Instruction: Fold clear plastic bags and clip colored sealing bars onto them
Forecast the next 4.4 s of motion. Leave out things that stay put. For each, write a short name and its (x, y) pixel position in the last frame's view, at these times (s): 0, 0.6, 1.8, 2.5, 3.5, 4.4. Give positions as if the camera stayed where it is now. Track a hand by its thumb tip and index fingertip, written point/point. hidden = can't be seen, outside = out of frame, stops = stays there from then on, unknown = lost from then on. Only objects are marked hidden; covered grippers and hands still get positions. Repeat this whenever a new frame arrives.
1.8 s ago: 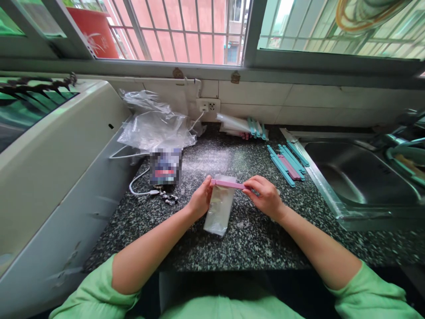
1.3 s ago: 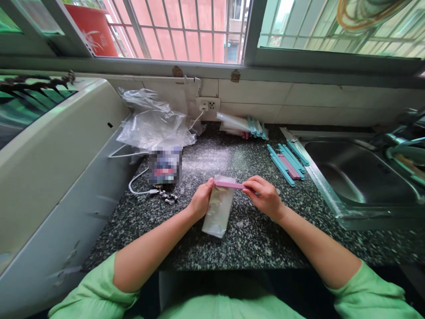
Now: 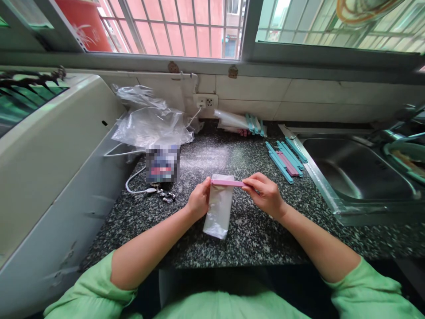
pink sealing bar: (227, 183) (227, 182) (228, 181) (231, 180) (248, 177) (247, 175)
right hand: (244, 186)/(240, 183) (245, 185)/(241, 183) (244, 184)/(242, 182) (248, 183)/(245, 180) (252, 181)/(251, 175) (252, 177)/(252, 174)

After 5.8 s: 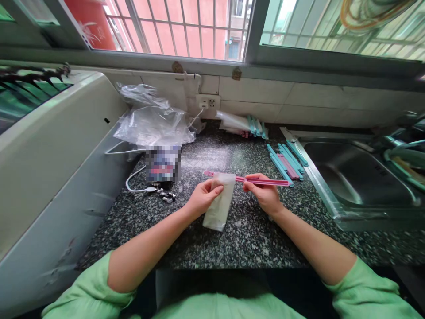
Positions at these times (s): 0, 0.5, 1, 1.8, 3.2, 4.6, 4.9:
pink sealing bar: (244, 180) (241, 183) (239, 184) (235, 185) (229, 185) stops
folded clear plastic bag: (219, 202) (218, 201) (217, 200) (219, 202) (223, 204) (225, 208) (224, 207)
right hand: (244, 181)/(246, 178) (241, 186)/(242, 182) (240, 189)/(242, 182) (243, 188)/(243, 187) (239, 189)/(238, 182) (237, 189)/(238, 191) (238, 189)/(239, 192)

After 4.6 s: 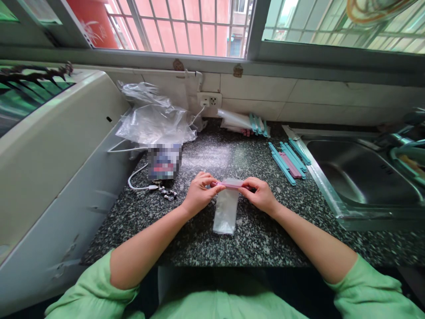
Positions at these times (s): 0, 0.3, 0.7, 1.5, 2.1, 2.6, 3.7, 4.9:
pink sealing bar: (230, 186) (229, 186) (233, 177) (230, 187) (225, 179) (223, 174) (249, 116) (249, 123)
folded clear plastic bag: (226, 206) (225, 206) (227, 196) (226, 206) (224, 198) (221, 193) (238, 119) (235, 118)
left hand: (225, 186)/(221, 188) (225, 183)/(220, 187) (228, 195)/(225, 197) (230, 193)/(224, 191) (224, 182)/(219, 185) (222, 178)/(219, 180) (228, 129)/(228, 117) (167, 137)/(165, 132)
right hand: (238, 188)/(239, 189) (239, 188)/(240, 191) (245, 182)/(247, 186) (241, 188)/(244, 191) (237, 190)/(239, 184) (236, 179)/(234, 176) (247, 125)/(250, 130) (175, 124)/(177, 128)

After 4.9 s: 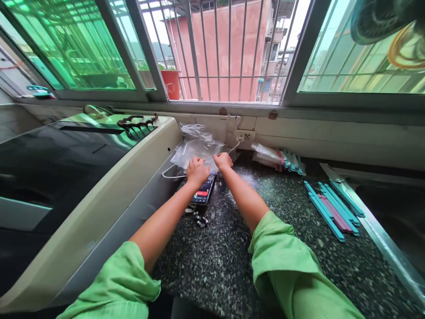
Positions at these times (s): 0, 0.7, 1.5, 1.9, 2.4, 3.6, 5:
clear plastic zip bag: (198, 156) (244, 177) (271, 244) (277, 254) (284, 229) (287, 220) (279, 216)
left hand: (207, 167)/(206, 162) (209, 184)/(206, 177) (239, 203)/(236, 208) (245, 207)/(242, 211) (255, 249)/(247, 230) (240, 226)/(241, 227) (233, 216)/(234, 217)
right hand: (214, 156)/(215, 158) (272, 185)/(271, 189) (323, 229)/(309, 236) (317, 224)/(319, 231) (326, 213)/(327, 225) (321, 236)/(328, 249) (331, 243)/(329, 248)

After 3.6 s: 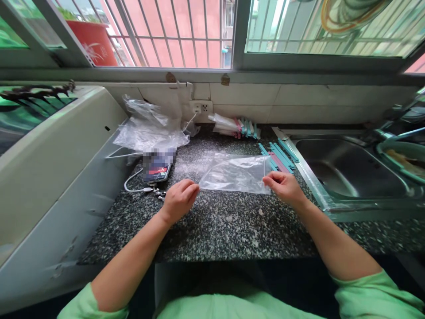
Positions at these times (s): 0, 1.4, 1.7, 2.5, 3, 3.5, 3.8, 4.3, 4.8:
clear plastic zip bag: (236, 174) (229, 171) (226, 179) (228, 172) (227, 169) stops
left hand: (198, 189)/(199, 191) (189, 182)/(191, 183) (217, 197)/(220, 189) (201, 182)/(205, 185) (217, 192)/(222, 187) (217, 189)/(220, 189) stops
right hand: (260, 178)/(267, 188) (267, 181)/(266, 185) (250, 201)/(248, 202) (267, 170)/(262, 170) (265, 171)/(263, 172) (239, 188)/(238, 180) (235, 185)/(233, 187) (227, 187)/(227, 187) (227, 188)/(228, 188)

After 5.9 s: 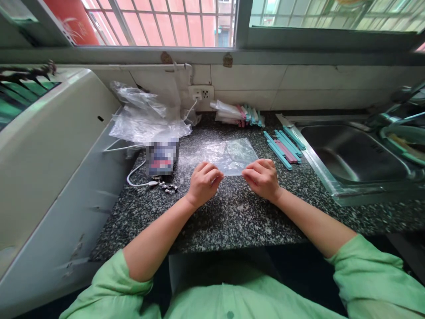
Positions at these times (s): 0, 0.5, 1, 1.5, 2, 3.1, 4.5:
clear plastic zip bag: (229, 159) (227, 158) (225, 159) (223, 159) (220, 158) (213, 154) (220, 149)
left hand: (223, 174)/(222, 178) (225, 175)/(224, 178) (223, 174)/(222, 179) (226, 176)/(225, 177) (225, 175)/(225, 175) (223, 171)/(223, 172) (224, 165)/(223, 167)

